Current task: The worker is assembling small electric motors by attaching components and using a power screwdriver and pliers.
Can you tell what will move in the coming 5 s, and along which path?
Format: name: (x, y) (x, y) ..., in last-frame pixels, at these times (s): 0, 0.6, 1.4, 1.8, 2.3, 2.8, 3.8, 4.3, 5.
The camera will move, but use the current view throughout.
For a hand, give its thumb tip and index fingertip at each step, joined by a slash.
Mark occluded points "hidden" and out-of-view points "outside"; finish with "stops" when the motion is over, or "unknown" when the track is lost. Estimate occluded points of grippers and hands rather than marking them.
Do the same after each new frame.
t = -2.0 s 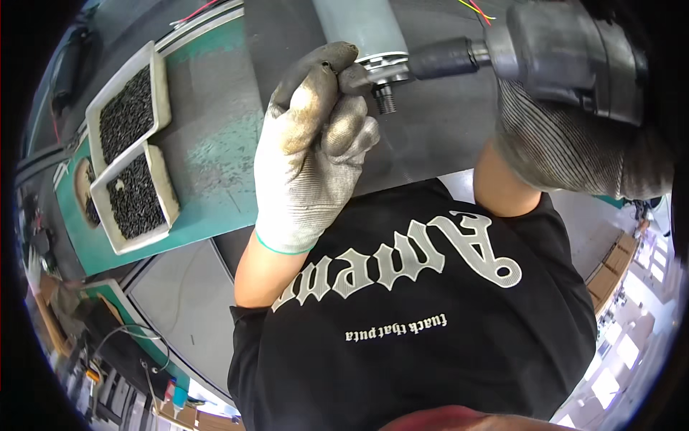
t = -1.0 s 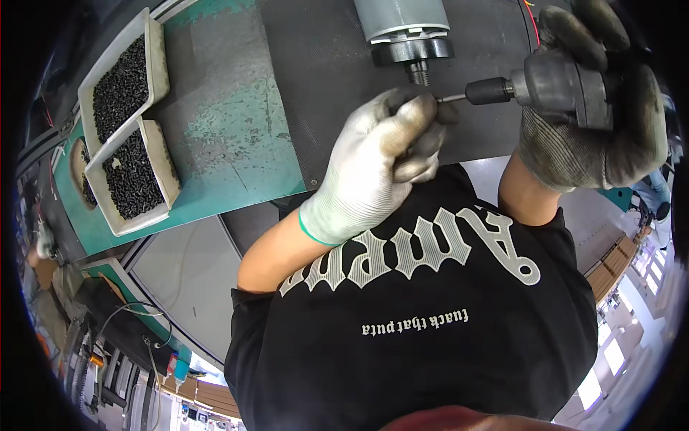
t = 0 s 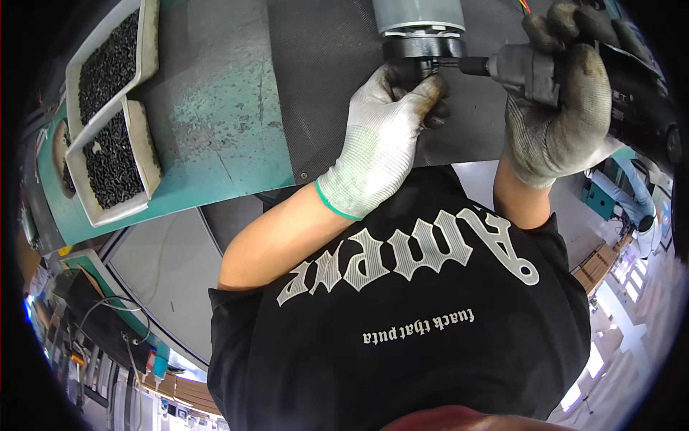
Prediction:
pneumatic power screwdriver: (565, 81) (634, 99) hidden hidden hidden hidden hidden hidden hidden
blue-handled pliers: hidden (575, 85) (551, 47) (563, 54) (572, 59) (592, 68) outside outside outside
grey electric motor with wires: (420, 15) outside outside outside outside outside outside outside outside
left hand: (434, 79)/(428, 75) (417, 70)/(429, 72) (333, 87)/(353, 102) (55, 180)/(54, 179) (66, 160)/(62, 161) (43, 189)/(45, 179) unknown

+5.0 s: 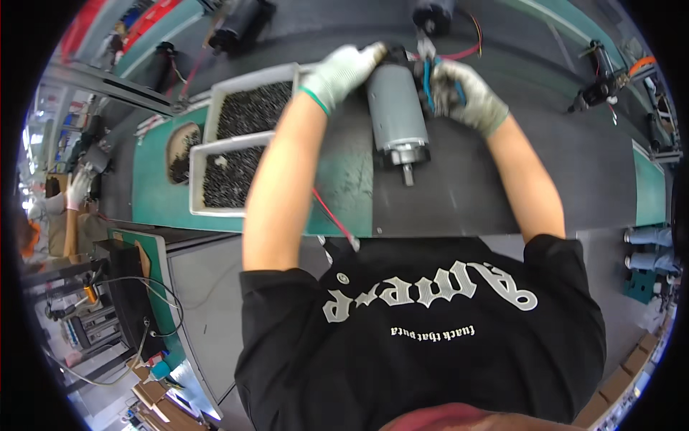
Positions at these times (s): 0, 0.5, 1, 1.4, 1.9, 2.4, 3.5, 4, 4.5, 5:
pneumatic power screwdriver: (599, 93) (599, 93) (599, 93) (599, 93) (599, 93) (599, 93) (599, 93) (599, 93) (585, 75) (565, 171)
blue-handled pliers: (430, 65) (537, 98) (531, 128) (531, 77) (521, 105) stops
grey electric motor with wires: (396, 106) (432, 113) (449, 144) (450, 152) (495, 99) (541, 37) (564, 47) stops
grey electric motor with wires: (434, 13) (434, 13) (434, 13) (434, 13) (434, 13) (434, 13) (442, 64) (443, 103) stops
left hand: (380, 46)/(355, 61) (451, 157)/(408, 49) (463, 211)/(451, 105) (460, 213)/(441, 110) (481, 133)/(472, 51) (465, 207)/(470, 162) (237, 121)/(229, 115) (242, 103)/(234, 100) (249, 97)/(241, 98) (249, 98)/(243, 99)
right hand: (442, 74)/(429, 71) (525, 125)/(496, 79) (434, 133)/(398, 110) (520, 82)/(517, 52) (453, 148)/(457, 124) (541, 33)/(540, 29) (442, 86)/(430, 52) (583, 131)/(563, 102) (574, 79)/(570, 65) (564, 173)/(559, 135)

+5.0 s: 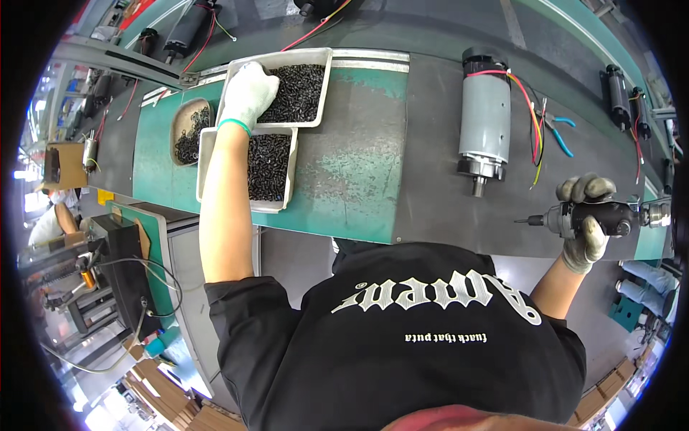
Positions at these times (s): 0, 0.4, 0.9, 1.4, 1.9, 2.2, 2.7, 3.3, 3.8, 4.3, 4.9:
pneumatic power screwdriver: (590, 219) (581, 198) (585, 204) (619, 180) (589, 193) (569, 221) (570, 218) (554, 187) (539, 187) (585, 178) (600, 202)
grey electric motor with wires: (486, 116) (486, 116) (486, 116) (486, 116) (486, 116) (486, 116) (484, 142) (455, 139) (466, 142) (483, 120) (501, 143)
left hand: (266, 74)/(259, 73) (266, 73)/(261, 69) (275, 92)/(278, 74) (425, 138)/(456, 139) (465, 165)/(473, 167) (476, 206)/(478, 218) (471, 183)/(475, 197) (447, 181)/(468, 187) (458, 176)/(479, 188) (473, 198)/(464, 189) (227, 152)/(219, 137)
right hand: (591, 224)/(593, 182) (586, 204)/(585, 162) (595, 212)/(593, 164) (633, 153)/(631, 118) (633, 212)/(637, 166) (604, 233)/(617, 192) (596, 227)/(601, 191) (574, 169)/(591, 138) (541, 172)/(564, 136) (614, 152)/(620, 153) (602, 191)/(610, 173)

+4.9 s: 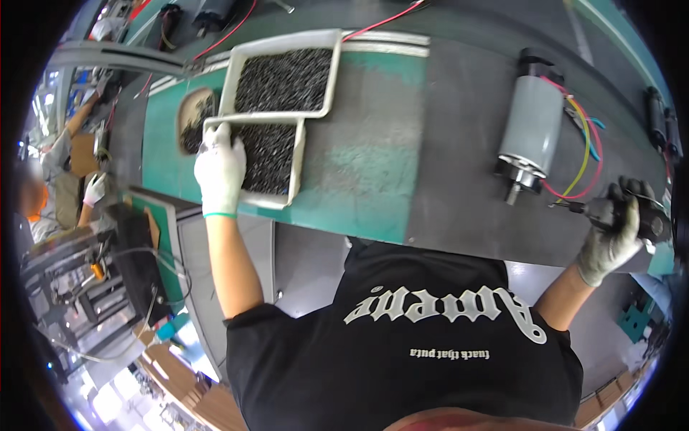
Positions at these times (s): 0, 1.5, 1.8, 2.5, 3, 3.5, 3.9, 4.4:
pneumatic power screwdriver: (627, 215) (622, 251) (602, 238) (607, 215) (602, 228) (597, 211) (676, 214) hidden
blue-handled pliers: (587, 124) (587, 124) (587, 124) (587, 124) (587, 124) (587, 124) (587, 124) (609, 140)
grey electric motor with wires: (532, 124) (532, 124) (532, 124) (532, 124) (529, 148) (529, 148) (539, 136) (541, 125)
left hand: (234, 140)/(225, 125) (521, 205)/(526, 214) (517, 214)/(515, 226) (502, 191)/(513, 210) (507, 191)/(516, 201) (511, 187)/(521, 199) (522, 202)/(513, 195) (347, 141)/(336, 143)
right hand: (630, 204)/(640, 185) (643, 265)/(649, 211) (631, 253)/(625, 196) (629, 200)/(645, 181) (631, 219)/(634, 184) (612, 198)/(634, 172) unknown

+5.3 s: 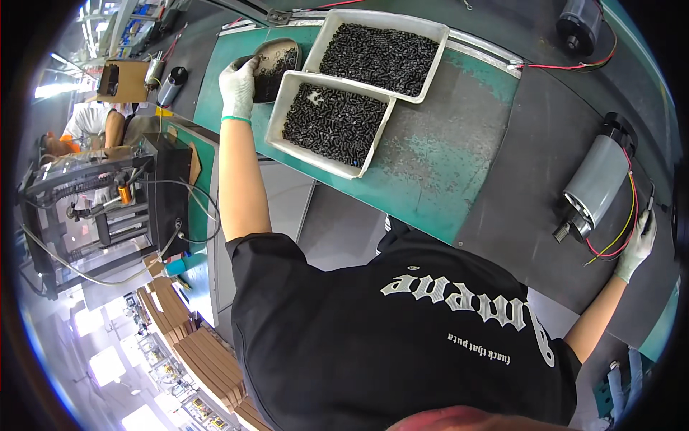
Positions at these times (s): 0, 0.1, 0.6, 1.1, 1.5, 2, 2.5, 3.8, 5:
blue-handled pliers: (649, 210) (649, 209) (648, 210) (647, 210) (647, 208) (648, 210) (650, 212) (636, 233) (636, 205)
left hand: (255, 60)/(254, 61) (252, 60)/(254, 60) (247, 55)/(248, 54) (241, 57)/(242, 54) (256, 53)/(255, 46) (248, 62)/(249, 61) (247, 66)/(244, 66) (262, 51)/(267, 49) (640, 161)/(631, 149)
right hand: (644, 213)/(650, 209) (644, 212)/(651, 209) (644, 210)/(650, 205) (644, 210)/(650, 205) (644, 211)/(649, 206) (645, 212)/(649, 207) (647, 213)/(651, 210) (625, 232)/(638, 218) (641, 221)/(654, 196)

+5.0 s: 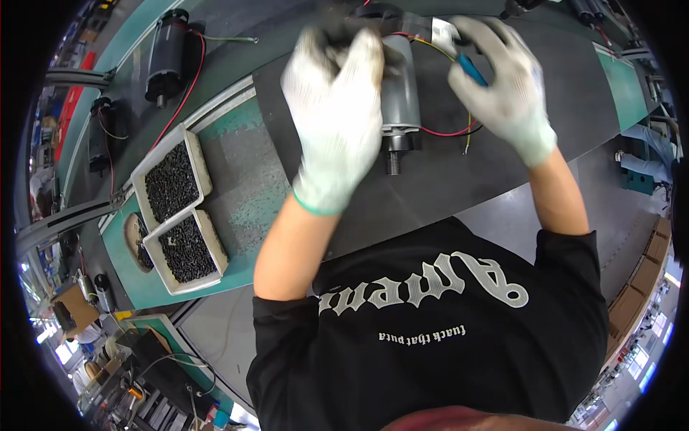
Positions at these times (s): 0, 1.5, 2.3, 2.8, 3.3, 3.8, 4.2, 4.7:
pneumatic power screwdriver: (521, 6) (521, 6) (521, 6) (521, 6) (521, 6) outside (571, 76) (537, 116)
blue-handled pliers: (458, 52) (492, 65) stops
grey electric motor with wires: (394, 84) (421, 145) outside (584, 1) (584, 1) (584, 1) hidden hidden
grey electric motor with wires: outside outside outside outside (360, 33) (373, 77) stops
left hand: (368, 27)/(361, 30) (475, 195)/(440, 53) (254, 286)/(235, 269) (166, 167)/(157, 161) (154, 174)/(144, 164) (174, 216)/(169, 200) (317, 151)/(359, 141) (326, 149)/(366, 142)
right hand: (468, 60)/(454, 23) (460, 164)/(468, 86) outside outside (368, 79)/(387, 25) outside (576, 68)/(592, 51) (550, 108)/(580, 101)

